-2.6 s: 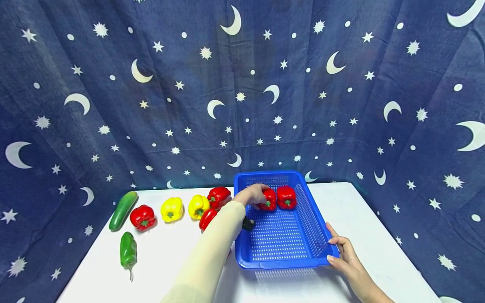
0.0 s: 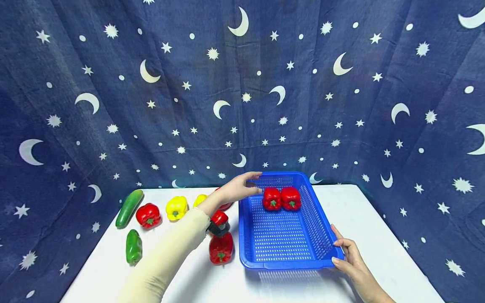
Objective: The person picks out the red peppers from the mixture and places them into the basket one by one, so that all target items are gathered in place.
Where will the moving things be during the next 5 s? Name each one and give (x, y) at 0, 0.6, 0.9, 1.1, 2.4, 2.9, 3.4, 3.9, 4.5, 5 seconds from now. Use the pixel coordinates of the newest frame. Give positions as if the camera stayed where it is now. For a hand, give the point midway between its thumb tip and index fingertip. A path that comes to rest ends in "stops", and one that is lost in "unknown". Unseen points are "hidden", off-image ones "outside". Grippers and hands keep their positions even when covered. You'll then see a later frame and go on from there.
red bell pepper: (221, 248) (221, 248) (221, 248) (221, 248) (221, 248) (221, 248) (221, 247) (221, 251) (216, 260) (218, 260)
left hand: (264, 183) (246, 185) (237, 191) (233, 193) (220, 234) (220, 243) (221, 247) (221, 252) (217, 257) (221, 260)

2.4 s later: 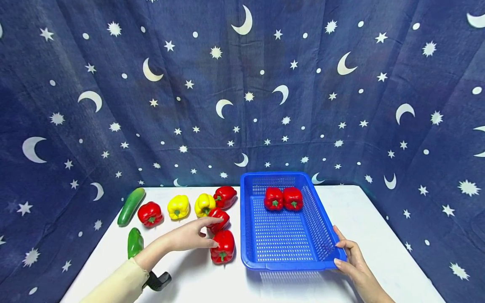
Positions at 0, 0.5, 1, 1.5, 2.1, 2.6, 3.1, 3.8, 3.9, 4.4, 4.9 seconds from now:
red bell pepper: (223, 247) (223, 247) (222, 247) (223, 251) (218, 260) stops
left hand: (221, 233) (222, 243) (223, 247) (223, 252) (218, 257) stops

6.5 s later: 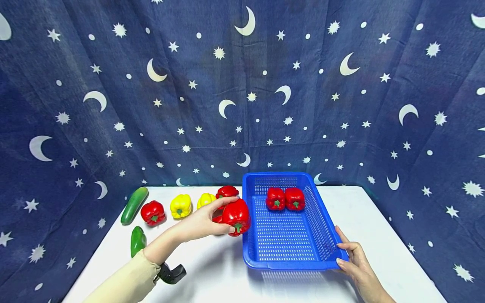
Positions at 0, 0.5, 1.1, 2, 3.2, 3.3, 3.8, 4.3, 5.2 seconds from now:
red bell pepper: (236, 216) (254, 211) (273, 206) (294, 195) (301, 215) (301, 216) (302, 224) stops
left hand: (238, 214) (257, 209) (276, 204) (298, 192) (304, 213) (305, 215) (305, 222) stops

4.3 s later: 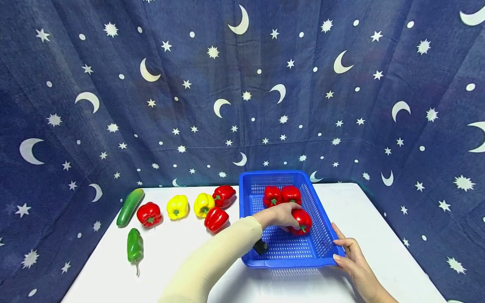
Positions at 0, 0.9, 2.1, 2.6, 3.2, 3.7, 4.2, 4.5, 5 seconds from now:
left hand: (303, 221) (302, 220) (286, 194) (271, 185) (252, 181) (234, 184) (221, 193) (216, 203) (218, 214)

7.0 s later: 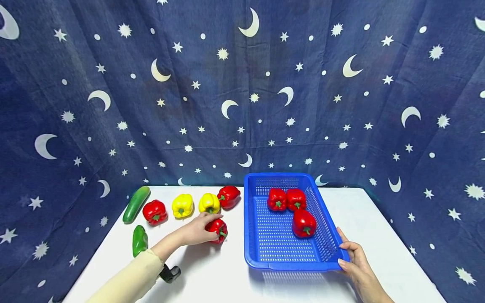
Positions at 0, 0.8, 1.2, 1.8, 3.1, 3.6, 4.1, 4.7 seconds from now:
left hand: (221, 228) (213, 229) stops

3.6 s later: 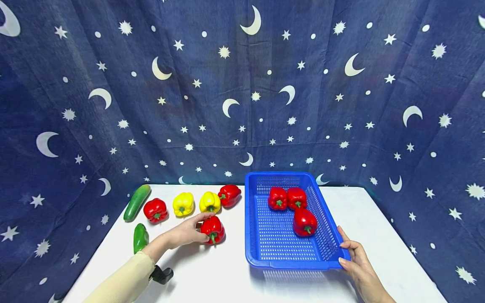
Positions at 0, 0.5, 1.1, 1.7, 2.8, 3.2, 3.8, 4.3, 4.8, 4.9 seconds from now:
red bell pepper: (213, 230) (213, 230) (212, 228) (212, 218) (236, 208) (250, 206) (263, 205) (271, 203) (274, 204) (274, 206)
left hand: (212, 229) (213, 228) (212, 226) (211, 216) (237, 205) (251, 203) (266, 201) (272, 200) (276, 203) (277, 204)

